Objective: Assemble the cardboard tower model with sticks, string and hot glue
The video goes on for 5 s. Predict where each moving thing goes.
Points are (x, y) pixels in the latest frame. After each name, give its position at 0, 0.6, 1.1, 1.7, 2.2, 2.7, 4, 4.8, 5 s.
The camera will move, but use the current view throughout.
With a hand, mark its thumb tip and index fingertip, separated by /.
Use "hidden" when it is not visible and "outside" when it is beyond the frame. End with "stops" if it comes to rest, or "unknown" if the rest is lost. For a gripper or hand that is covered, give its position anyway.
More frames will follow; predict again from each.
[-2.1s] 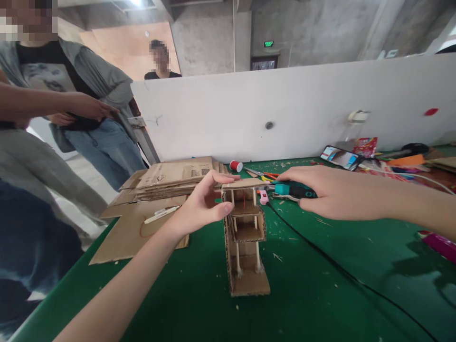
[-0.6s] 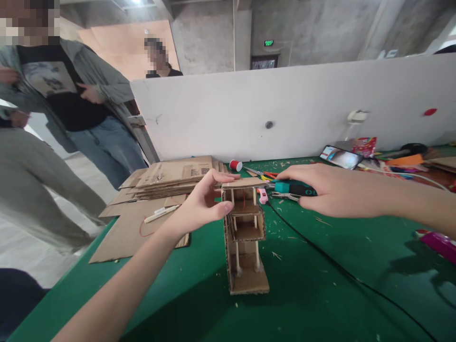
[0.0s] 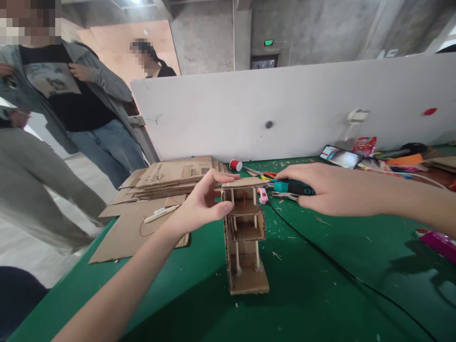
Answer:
right hand: (290, 198)/(273, 187) (295, 199)/(274, 186) (291, 200)/(272, 188) (291, 201)/(273, 189) (287, 202)/(271, 188) (290, 205)/(272, 189) (282, 204)/(275, 191) (280, 204)/(288, 201) (283, 204)/(288, 199)

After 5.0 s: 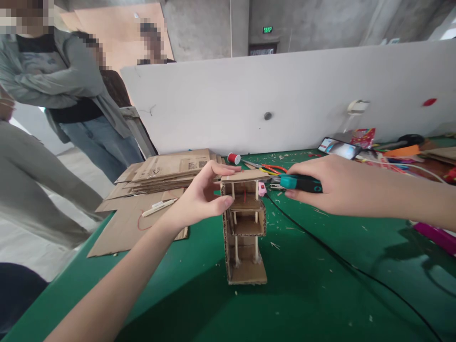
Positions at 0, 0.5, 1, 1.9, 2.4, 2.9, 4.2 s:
teal-handled cutting pliers: (292, 181) (296, 186) (290, 183) (290, 181) (291, 183) (290, 182) (301, 185)
right hand: (284, 195)/(288, 190) (292, 197)/(280, 182) (282, 193)/(275, 182) (281, 193)/(274, 185) (285, 196)/(278, 176) (283, 193)/(275, 179) (295, 191)/(288, 185)

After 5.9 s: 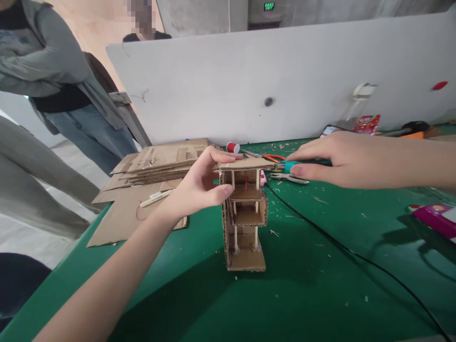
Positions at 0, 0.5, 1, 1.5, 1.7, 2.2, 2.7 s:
teal-handled cutting pliers: hidden hidden (310, 187) (285, 205) (285, 207) (300, 194) (323, 173)
left hand: (236, 188)/(232, 167) (237, 190)/(232, 167) (236, 188)/(230, 167) (236, 188)/(232, 166) (235, 188)/(231, 165) (234, 188)/(230, 167) (231, 169)/(231, 162)

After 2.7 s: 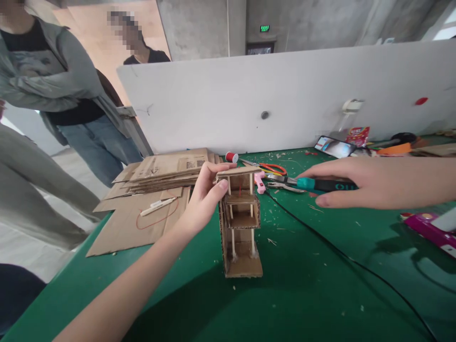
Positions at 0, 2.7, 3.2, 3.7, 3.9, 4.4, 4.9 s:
teal-handled cutting pliers: (312, 183) hidden hidden hidden (321, 176) (326, 212) (324, 208)
left hand: (228, 180)/(228, 173) (225, 175)/(231, 174) (224, 175)/(230, 174) (223, 175)/(230, 174) (223, 177)/(229, 175) (225, 175)/(230, 174) (214, 179)/(221, 176)

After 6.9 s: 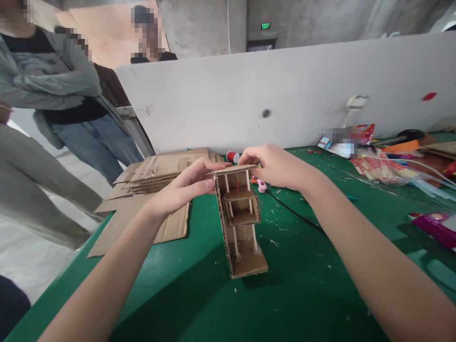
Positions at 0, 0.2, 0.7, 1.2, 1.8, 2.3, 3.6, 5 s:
cardboard tower model: (240, 221) (241, 222) (247, 223) (250, 221) (223, 204) (229, 208) (222, 215) (222, 215)
pink hot glue gun: (260, 183) (260, 183) (260, 183) (260, 183) (260, 183) (259, 170) (283, 189) (284, 194)
left hand: (214, 182)/(224, 172) (218, 185)/(225, 175) (232, 188)/(236, 172) (246, 187)/(239, 166) (226, 173)/(215, 153) (244, 219)/(251, 181) (234, 229)/(232, 196) (235, 225)/(232, 197)
right hand: (247, 172)/(240, 172) (247, 173)/(241, 173) (247, 173)/(238, 171) (279, 149)/(260, 127) (267, 160)/(268, 160) (257, 173)/(262, 178) (279, 200)/(281, 206) (282, 206)/(301, 213)

